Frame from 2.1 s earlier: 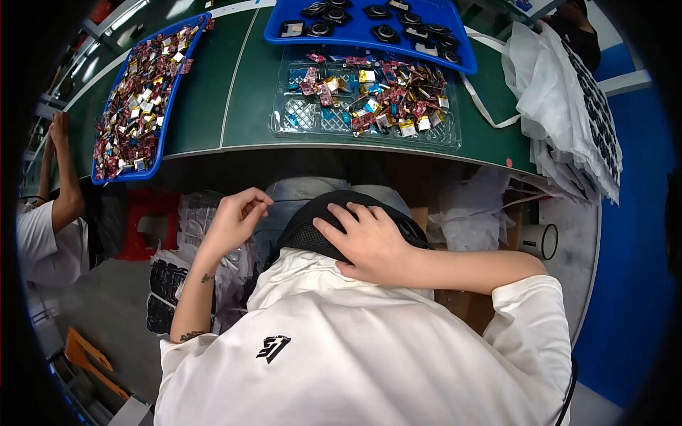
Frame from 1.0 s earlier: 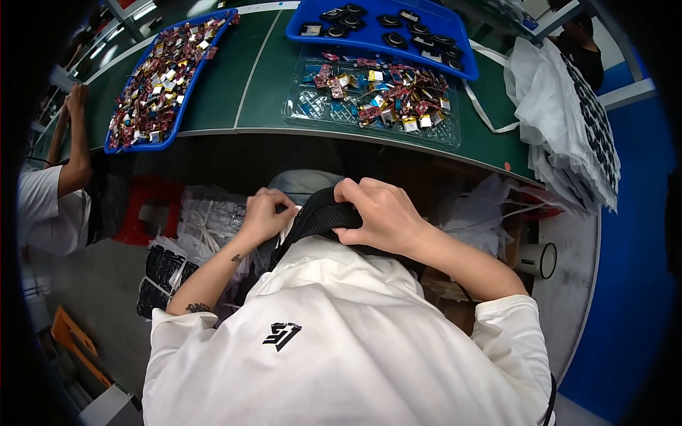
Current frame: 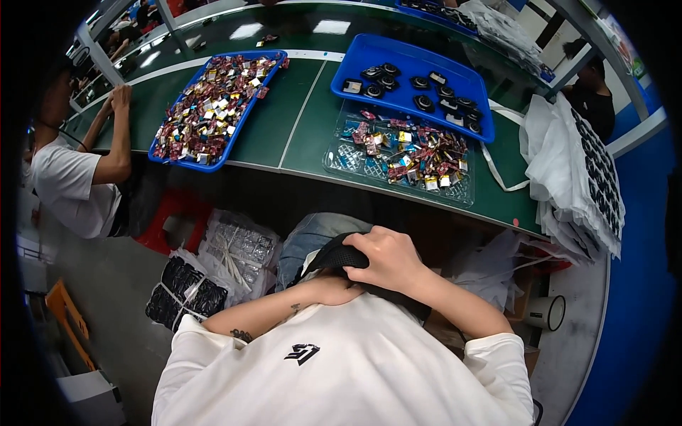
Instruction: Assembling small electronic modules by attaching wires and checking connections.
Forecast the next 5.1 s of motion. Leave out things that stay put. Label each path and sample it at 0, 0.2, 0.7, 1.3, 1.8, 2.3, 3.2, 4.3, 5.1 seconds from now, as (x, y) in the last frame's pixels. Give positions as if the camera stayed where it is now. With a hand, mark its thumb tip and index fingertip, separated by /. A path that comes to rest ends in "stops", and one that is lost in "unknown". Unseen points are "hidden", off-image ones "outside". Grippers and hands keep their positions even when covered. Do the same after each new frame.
left hand: (362, 290)/(359, 282) (357, 293)/(357, 285) (353, 295)/(352, 293) (357, 294)/(352, 298) (356, 294)/(358, 288) (351, 301)/(351, 298) (345, 297)/(350, 296) (390, 135)/(391, 129) (407, 106)/(407, 101)
right hand: (352, 267)/(351, 245) (348, 272)/(348, 252) (347, 259)/(342, 240) (355, 248)/(347, 225) (357, 231)/(364, 244) (360, 232)/(357, 240) (363, 226)/(359, 227) (439, 139)/(434, 133) (432, 110)/(433, 109)

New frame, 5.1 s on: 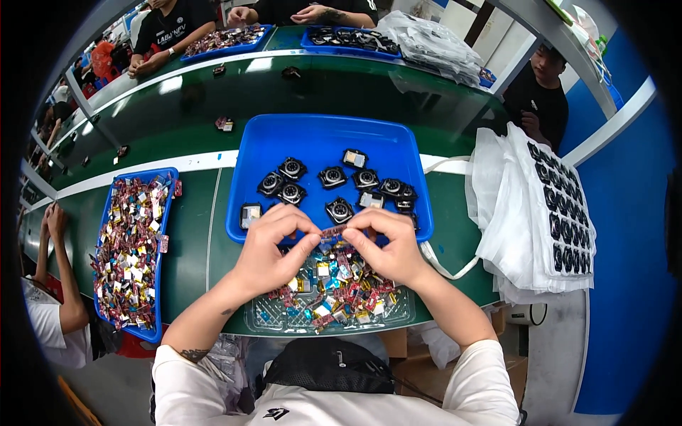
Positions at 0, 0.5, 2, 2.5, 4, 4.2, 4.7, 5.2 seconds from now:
black watch case: (339, 210) (339, 210) (339, 210) hidden (317, 204) (322, 212) (321, 192) (302, 212)
red circuit board with battery: (332, 233) (325, 252) (307, 237) hidden (287, 229) (290, 224) (293, 235) (279, 224)
left hand: (315, 242)/(315, 233) (328, 259)/(326, 248) (311, 232)/(315, 230) (340, 220)/(342, 222) (299, 225)/(302, 220) (302, 219)/(304, 216) (311, 235)/(310, 233) (295, 221)/(295, 217)
right hand: (348, 234)/(350, 230) (348, 252)/(338, 242) (333, 270)/(340, 266) (360, 220)/(356, 199) (312, 198)/(307, 183) (318, 210)/(312, 192) (327, 187)/(331, 172) (310, 210)/(313, 197)

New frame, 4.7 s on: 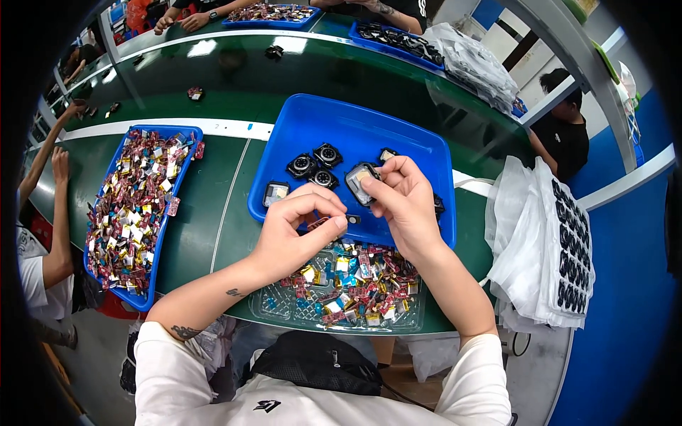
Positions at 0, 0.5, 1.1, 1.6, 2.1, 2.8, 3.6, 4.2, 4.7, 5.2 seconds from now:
black watch case: (363, 183) (341, 199) (337, 203) (344, 200) (355, 197) (358, 199) (353, 199) (349, 196) (366, 164) (374, 114)
red circuit board with battery: (324, 222) (311, 207) (308, 211) (318, 211) (333, 210) (346, 213) (345, 214) (342, 209) (364, 164) hidden
left hand: (343, 225)/(342, 222) (330, 207)/(329, 203) (327, 206)/(326, 204) (335, 213)/(335, 197) (339, 215)/(336, 206) (340, 212)/(342, 209) (335, 207)/(333, 205) (332, 199)/(326, 191) (337, 216)/(338, 198) (347, 232)/(348, 227)
right hand: (369, 179)/(375, 165) (348, 199)/(352, 187) (337, 208)/(336, 187) (348, 198)/(347, 183) (358, 190)/(358, 178) (356, 201)/(357, 187) (350, 204)/(353, 191) (349, 203)/(351, 190) (367, 151)/(365, 136) (378, 108)/(378, 106)

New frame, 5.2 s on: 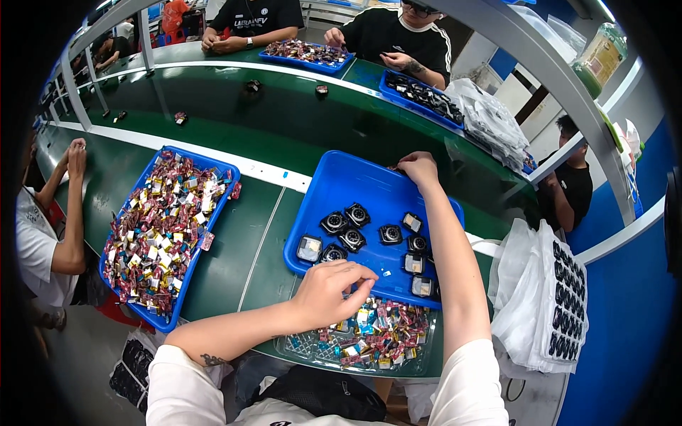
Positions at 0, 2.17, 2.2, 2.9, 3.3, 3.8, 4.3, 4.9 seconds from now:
black watch case: (396, 169) hidden hidden hidden hidden hidden (335, 161) (335, 161)
red circuit board with battery: hidden (383, 299) (383, 299) (364, 292) (362, 292) (360, 289) (354, 305) (354, 305)
left hand: (369, 284)/(371, 280) (370, 303)/(376, 295) (370, 304)/(375, 299) (372, 295)/(371, 289) (373, 296)/(373, 291) (373, 293)/(373, 287) (368, 317)/(367, 314) (373, 323)/(372, 320)
right hand: (400, 165)/(401, 162) (399, 287)/(397, 274) (397, 292)/(396, 276) (390, 297)/(390, 286) (396, 296)/(395, 288) (391, 297)/(400, 290) (375, 301)/(380, 288) (397, 234)/(400, 205)

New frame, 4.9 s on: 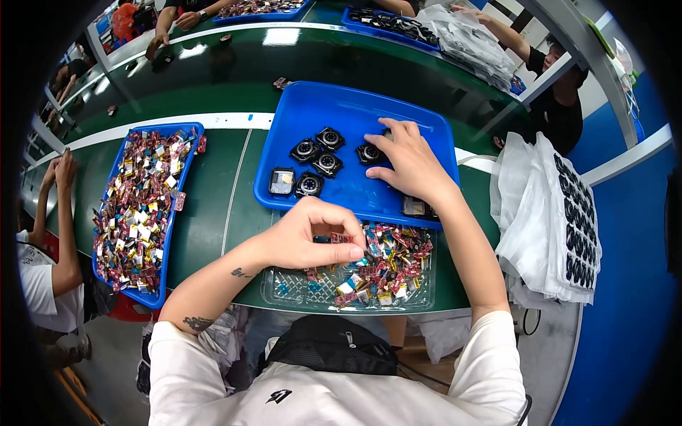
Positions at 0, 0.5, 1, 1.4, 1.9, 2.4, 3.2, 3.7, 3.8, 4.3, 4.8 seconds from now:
black watch case: (370, 153) (384, 146) (343, 184) (338, 186) (340, 189) (348, 176) (359, 174) (344, 168) (344, 170) (339, 130) (315, 83)
red circuit board with battery: (335, 237) (313, 179) (310, 187) (307, 189) (310, 188) (328, 189) (347, 187) (338, 180) (340, 180) (351, 131) hidden
left hand: (359, 256)/(358, 253) (327, 182)/(327, 183) (332, 184)/(331, 186) (329, 184)/(329, 184) (329, 182)/(329, 183) (332, 180)/(332, 167) (338, 188)/(338, 181) (326, 176)/(323, 169) (327, 175)/(322, 166) (323, 123)/(319, 117) (313, 80)/(305, 75)
right hand: (378, 158)/(375, 126) (388, 121)/(364, 135) (335, 193)/(326, 171) (334, 193)/(324, 170) (340, 185)/(326, 169) (352, 169)/(335, 157) (354, 171)/(347, 157) (345, 173)/(335, 156) (346, 171)/(336, 155) (385, 148)/(382, 127) (462, 113)/(454, 107)

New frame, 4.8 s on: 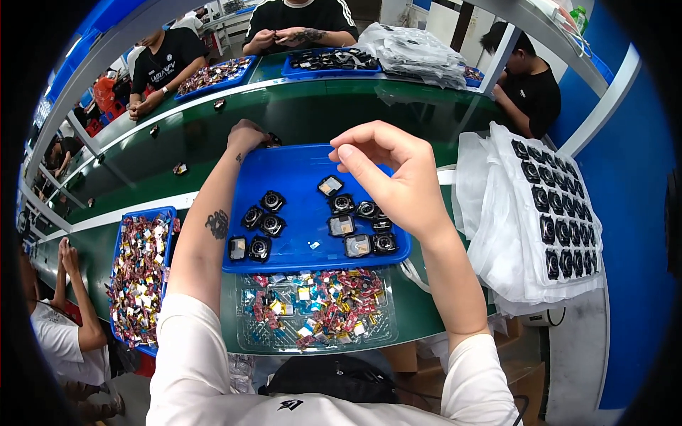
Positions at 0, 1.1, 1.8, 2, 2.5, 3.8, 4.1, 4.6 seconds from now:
black watch case: (271, 141) (244, 150) stops
red circuit board with battery: hidden (282, 309) (306, 227) (304, 225) (297, 194) (273, 201) (258, 210) (226, 197)
left hand: (267, 139)/(261, 135) (298, 311)/(293, 305) (298, 212)/(298, 218) (294, 212)/(295, 218) (301, 205)/(284, 199) (295, 199)/(292, 200) (282, 220)/(282, 217) (244, 199)/(251, 198)
right hand: (344, 152)/(337, 148) (312, 283)/(310, 257) (324, 219)/(331, 216) (322, 214)/(329, 211) (317, 193)/(316, 190) (310, 201)/(308, 201) (308, 203)/(308, 195) (339, 223)/(343, 210)

